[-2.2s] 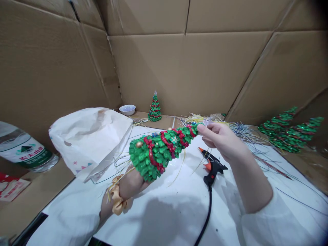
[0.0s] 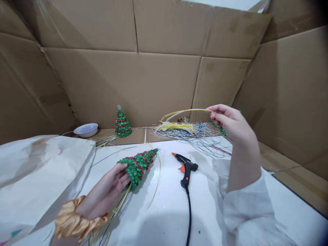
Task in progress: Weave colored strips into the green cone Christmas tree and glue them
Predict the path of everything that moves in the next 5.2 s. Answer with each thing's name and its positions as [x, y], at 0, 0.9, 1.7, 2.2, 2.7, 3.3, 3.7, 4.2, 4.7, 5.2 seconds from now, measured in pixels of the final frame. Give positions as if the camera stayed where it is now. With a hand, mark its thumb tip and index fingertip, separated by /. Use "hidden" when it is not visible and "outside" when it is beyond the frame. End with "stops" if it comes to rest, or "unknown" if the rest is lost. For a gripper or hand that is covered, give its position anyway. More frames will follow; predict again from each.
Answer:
green cone Christmas tree with red garland: [137, 165] [141, 168] [140, 154] [141, 155] [139, 154] [136, 152] [138, 153] [139, 155] [141, 160] [139, 164]
thin yellow and white strips: [192, 110] [169, 135] [177, 130] [187, 116] [182, 127] [184, 128] [188, 120] [163, 154] [151, 156] [144, 164]
left hand: [130, 167]/[131, 163] [134, 171]/[138, 163] [134, 173]/[132, 154] [135, 171]/[134, 156] [136, 175]/[135, 156] [139, 183]/[132, 163] [138, 178]/[134, 159] [137, 178]/[134, 158] [138, 173]/[137, 155] [137, 171]/[139, 158]
right hand: [212, 116]/[206, 111] [179, 133]/[176, 138] [184, 128]/[186, 135] [196, 119]/[192, 121] [191, 125]/[189, 130] [191, 129]/[190, 133] [198, 123]/[193, 124] [175, 154]/[163, 156] [161, 151]/[156, 156] [147, 161]/[151, 169]

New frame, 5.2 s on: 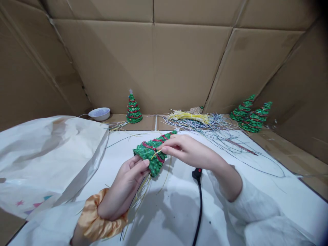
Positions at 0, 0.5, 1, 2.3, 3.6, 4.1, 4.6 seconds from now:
green cone Christmas tree with red garland: [153, 152] [150, 157] [148, 160] [147, 162] [150, 159] stops
thin yellow and white strips: [158, 152] [154, 151] [150, 151] [152, 153] [158, 152] stops
left hand: [151, 158]/[152, 145] [152, 161]/[155, 159] [151, 160]/[148, 167] [151, 158]/[152, 161] [154, 159]/[154, 151] [155, 162]/[155, 150] [155, 160]/[158, 156]
right hand: [162, 149]/[165, 158] [164, 151]/[155, 156] [157, 148]/[151, 153] [156, 152]/[155, 156] [162, 148]/[163, 149] [164, 146]/[164, 150] [165, 147]/[164, 151]

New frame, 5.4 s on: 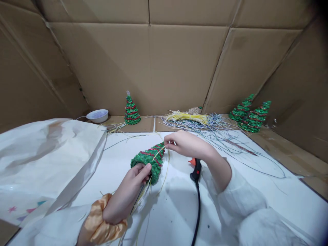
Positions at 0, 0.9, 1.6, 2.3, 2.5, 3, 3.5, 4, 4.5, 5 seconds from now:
thin yellow and white strips: [159, 151] [159, 151] [156, 155] [154, 158] [155, 157] [154, 158] [153, 160] [154, 157] stops
left hand: [151, 164]/[151, 174] [153, 165]/[146, 177] stops
right hand: [167, 146]/[168, 150] [166, 145]/[166, 149] [159, 151]/[159, 154] [157, 156]/[157, 160] [160, 152]/[160, 157] [158, 154]/[159, 158] [157, 158]/[155, 160] [157, 153]/[155, 155] [160, 157]/[160, 160] [161, 156]/[160, 161]

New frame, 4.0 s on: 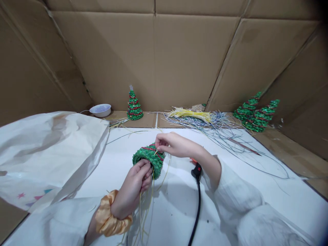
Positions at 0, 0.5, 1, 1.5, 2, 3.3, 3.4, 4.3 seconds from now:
black and orange hot glue gun: [197, 164] [197, 164] [197, 164] [197, 164] [197, 164] [202, 154] [207, 148] [199, 154]
right hand: [160, 149]/[157, 150] [162, 153]/[162, 155] [163, 152]/[162, 157] [159, 156]/[160, 158] [158, 153]/[159, 157] [203, 161]/[200, 166] [205, 160]/[206, 160] [199, 171]/[197, 165]

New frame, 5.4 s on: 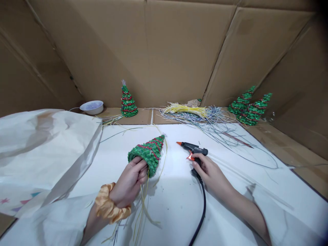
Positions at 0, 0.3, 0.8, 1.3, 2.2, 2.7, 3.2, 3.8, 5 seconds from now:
black and orange hot glue gun: [195, 151] [197, 150] [194, 151] [195, 150] [205, 147] [200, 149] stops
right hand: [194, 162]/[191, 160] [196, 162]/[193, 159] [193, 164]/[191, 160] [194, 164]/[190, 159] [201, 160]/[199, 154] [201, 160]/[198, 157] [214, 146]/[212, 146] [198, 138]/[199, 137] [179, 144]/[178, 145]

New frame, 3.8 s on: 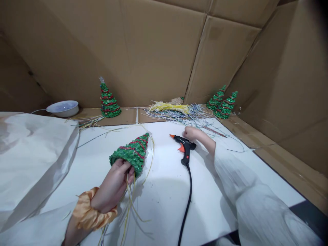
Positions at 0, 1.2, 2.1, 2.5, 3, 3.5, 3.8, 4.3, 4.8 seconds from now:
right hand: [182, 134]/[184, 133] [165, 141]/[165, 142] [167, 140]/[165, 142] [167, 140]/[165, 142] [166, 139]/[164, 141] [166, 140]/[163, 141] [166, 140]/[163, 140] [165, 140]/[163, 141] [159, 140]/[159, 141]

